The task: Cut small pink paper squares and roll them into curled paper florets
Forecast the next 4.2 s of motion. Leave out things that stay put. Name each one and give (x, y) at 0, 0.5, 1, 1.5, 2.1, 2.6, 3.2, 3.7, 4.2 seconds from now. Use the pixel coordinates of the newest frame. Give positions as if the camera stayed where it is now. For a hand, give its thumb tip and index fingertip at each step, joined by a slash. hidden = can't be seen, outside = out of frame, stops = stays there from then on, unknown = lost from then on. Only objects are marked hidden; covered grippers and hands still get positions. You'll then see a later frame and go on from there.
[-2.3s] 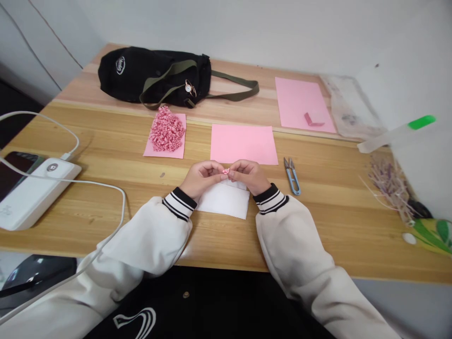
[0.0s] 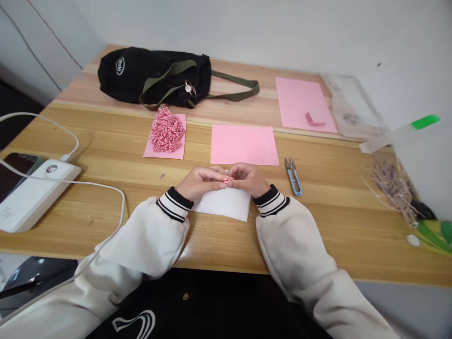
small pink paper floret: (227, 180) (226, 173) (222, 167) (224, 167) (224, 167) (222, 167) (222, 165) (218, 164) (215, 162)
left hand: (229, 188)/(231, 181) (227, 178)/(227, 176) (223, 171)/(223, 168) (225, 174)/(226, 169) (226, 173)/(224, 168) (223, 170)/(222, 168) (222, 167)/(222, 169) (220, 164)/(220, 168) (217, 160)/(216, 164)
right hand: (225, 185)/(230, 179) (224, 181)/(229, 177) (224, 174)/(226, 172) (224, 174)/(226, 176) (225, 175)/(226, 175) (226, 171)/(227, 175) (231, 165)/(229, 173) (260, 151)/(251, 161) (249, 155)/(244, 168)

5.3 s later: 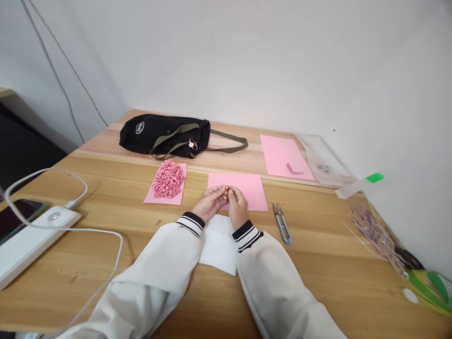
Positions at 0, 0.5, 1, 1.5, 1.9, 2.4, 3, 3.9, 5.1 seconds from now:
right hand: (230, 190)/(226, 186) (229, 189)/(223, 191) (232, 187)/(225, 194) (231, 188)/(224, 193) (232, 188)/(225, 193) (233, 187)/(225, 192) (233, 187)/(225, 192) (233, 187)/(225, 192) (229, 189)/(228, 196)

